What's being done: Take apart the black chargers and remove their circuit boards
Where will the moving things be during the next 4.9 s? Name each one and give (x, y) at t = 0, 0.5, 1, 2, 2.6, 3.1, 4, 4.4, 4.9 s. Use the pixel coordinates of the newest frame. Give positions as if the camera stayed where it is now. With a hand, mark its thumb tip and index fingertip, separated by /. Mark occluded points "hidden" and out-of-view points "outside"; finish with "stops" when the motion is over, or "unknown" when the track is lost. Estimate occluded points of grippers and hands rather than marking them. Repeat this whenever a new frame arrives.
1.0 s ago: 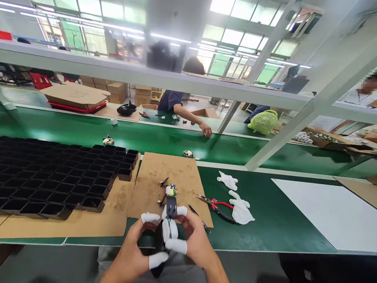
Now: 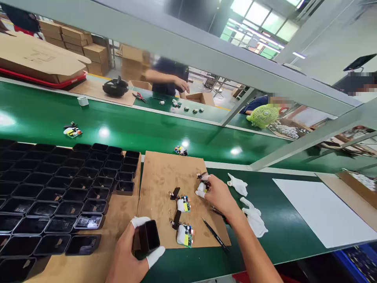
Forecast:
black charger shell: (146, 238) (153, 241) (156, 245) (147, 248) (152, 260) (154, 256) (156, 259) (156, 248) (158, 267)
circuit board with white pad and black plug cap: (181, 150) (172, 149) (167, 159) (190, 244) (176, 254) (176, 254) (177, 257) (174, 239) (178, 264)
left hand: (156, 243)/(146, 222) (162, 246)/(150, 224) (162, 253)/(153, 227) (158, 263)/(146, 224) (168, 268)/(161, 234) (159, 266)/(163, 231) (165, 267)/(168, 234) (164, 257)/(166, 227) (170, 278)/(167, 243)
right hand: (198, 191)/(202, 186) (168, 148)/(170, 144) (171, 162)/(167, 158) outside/(170, 224) outside/(169, 241) (170, 276)/(168, 243) outside/(172, 245) (161, 273)/(168, 225) outside/(168, 243)

